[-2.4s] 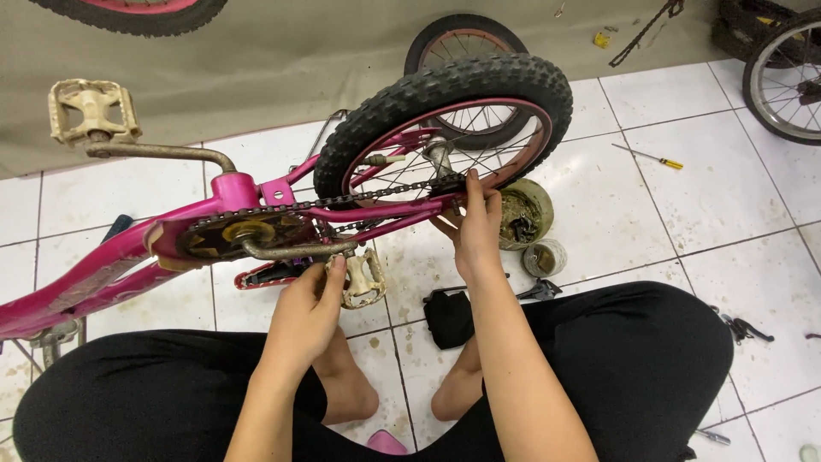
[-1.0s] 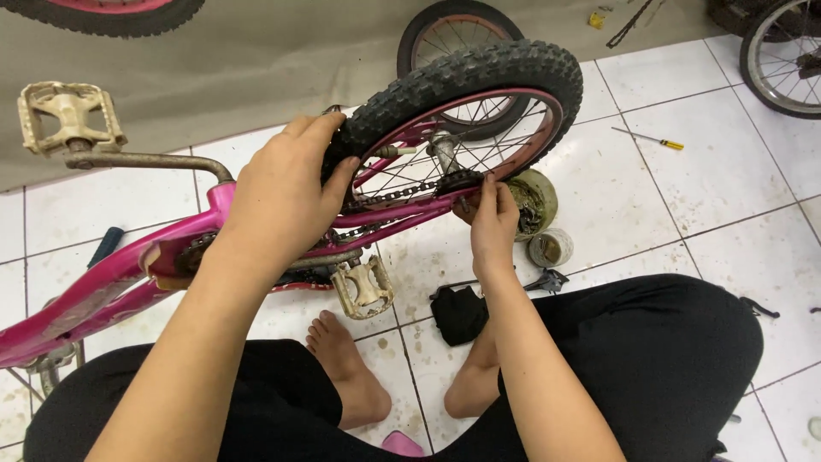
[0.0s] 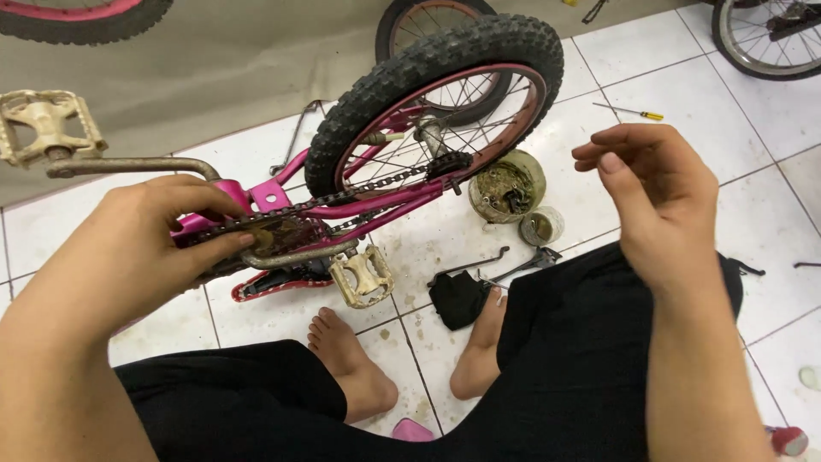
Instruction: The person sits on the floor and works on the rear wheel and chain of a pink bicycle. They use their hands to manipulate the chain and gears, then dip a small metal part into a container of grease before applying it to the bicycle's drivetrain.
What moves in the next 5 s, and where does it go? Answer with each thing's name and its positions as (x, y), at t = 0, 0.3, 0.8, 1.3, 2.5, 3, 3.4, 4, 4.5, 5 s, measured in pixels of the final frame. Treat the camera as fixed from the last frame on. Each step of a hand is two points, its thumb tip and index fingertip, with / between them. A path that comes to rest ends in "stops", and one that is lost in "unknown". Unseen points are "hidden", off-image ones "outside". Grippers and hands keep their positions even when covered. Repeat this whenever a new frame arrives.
round greenish grease container: (505, 186) (505, 186) (505, 186) (505, 186) (505, 186) (505, 186) (500, 171) (544, 166) (541, 166) (535, 169)
small metal bolt fitting: hidden hidden hidden hidden hidden (503, 170) (534, 173) (574, 169) (548, 177) hidden
left hand: (243, 250)/(240, 221) (254, 234)/(247, 221) unknown
right hand: (600, 166)/(597, 140) (603, 201)/(590, 190) (577, 189)/(564, 186) (508, 209)/(504, 202) (487, 192)/(485, 182) (509, 175)/(505, 166) (537, 177)/(536, 167) (579, 168)/(574, 164) (554, 180)/(553, 172) (529, 181)/(521, 181)

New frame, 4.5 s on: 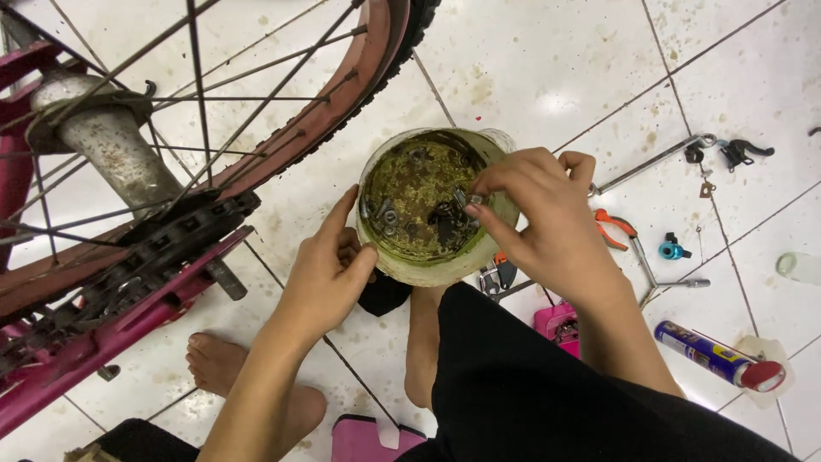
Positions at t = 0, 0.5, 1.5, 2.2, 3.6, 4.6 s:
round greenish grease container: (434, 207) (418, 210) (402, 192) (407, 192) (402, 188) (420, 188)
small metal bolt fitting: (464, 200) hidden hidden (382, 177) stops
right hand: (479, 202)/(475, 190) (433, 192)/(420, 189) (442, 203)/(421, 197) (540, 151)/(522, 136) (445, 208)/(438, 194) (446, 208)/(437, 198)

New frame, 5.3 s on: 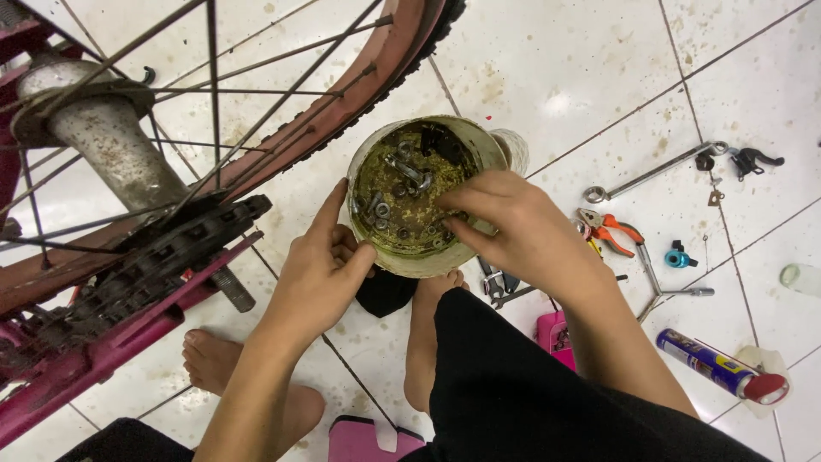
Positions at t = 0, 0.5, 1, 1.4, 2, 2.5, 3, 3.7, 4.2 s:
round greenish grease container: (427, 195) (420, 197) (414, 206) (391, 198) (364, 187) (355, 185) (362, 192) stops
small metal washer: hidden hidden (447, 218) (452, 227) (299, 338) (307, 323) (291, 288) (326, 266) (308, 253)
left hand: (367, 250)/(343, 184) (360, 254)/(336, 189) (355, 256)/(334, 195) (346, 255)/(314, 202) (331, 244)/(302, 223) (327, 236)/(324, 223) (291, 242)/(306, 236) (301, 253)/(317, 248) (300, 255)/(313, 247)
right hand: (455, 227)/(442, 206) (439, 237)/(437, 225) (455, 229)/(458, 208) (452, 235)/(463, 215) (320, 385)/(310, 347) (316, 326)/(315, 308) (293, 289)/(290, 281) (320, 275)/(327, 261) (305, 257)/(327, 245)

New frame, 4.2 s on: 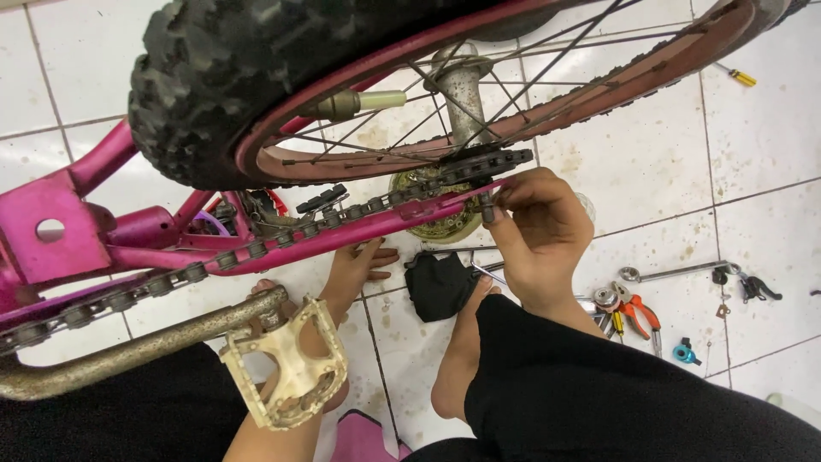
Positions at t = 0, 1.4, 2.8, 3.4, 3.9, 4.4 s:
round greenish grease container: (437, 208) (437, 208) (437, 208) (437, 208) (479, 202) (527, 202)
left hand: (378, 237)/(380, 237) (380, 234)/(386, 239) (379, 232)/(384, 237) (403, 221)/(386, 219) (461, 228)/(430, 214) (494, 232)/(464, 193)
right hand: (488, 204)/(508, 200) (494, 195)/(489, 200) (510, 194)/(516, 203) (542, 235)/(543, 233) (606, 230)/(610, 222) (642, 202)/(637, 193)

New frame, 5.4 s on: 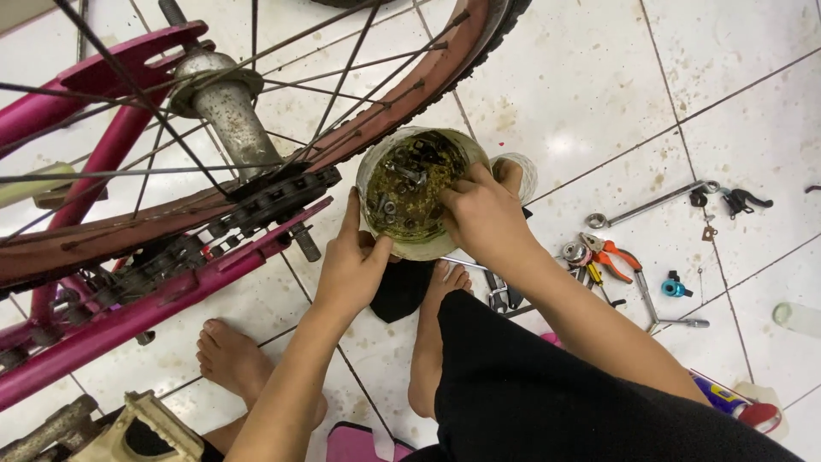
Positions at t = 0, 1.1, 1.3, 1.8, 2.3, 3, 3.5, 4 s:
round greenish grease container: (422, 193) (424, 189) (432, 191) (434, 190) (439, 190) (435, 181) stops
metal axle nut: hidden hidden hidden hidden hidden (562, 156) (527, 167) (469, 196)
right hand: (445, 212)/(449, 208) (470, 204)/(445, 205) (421, 216)/(413, 206) (408, 221)/(408, 211) (391, 218)/(388, 204) (567, 164)/(560, 151) (531, 161)/(523, 166) (484, 204)/(474, 192)

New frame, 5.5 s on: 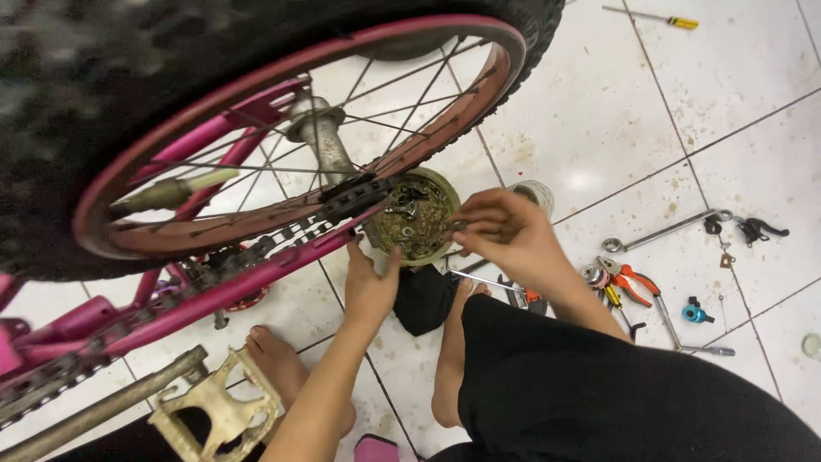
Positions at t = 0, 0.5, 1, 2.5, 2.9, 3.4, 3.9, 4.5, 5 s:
round greenish grease container: (412, 217) (374, 352) stops
metal axle nut: (455, 227) (545, 310) (380, 325) (366, 287) (371, 285) (359, 307) (373, 272) (368, 276) (377, 265)
left hand: (397, 247)/(359, 237) outside unknown
right hand: (461, 238)/(465, 202) (598, 341)/(557, 305) (391, 356)/(404, 317) (369, 305)/(379, 289) (370, 304)/(376, 292) (357, 326)/(366, 313) (388, 273)/(367, 296) (378, 287)/(360, 286) (407, 266)/(337, 292)

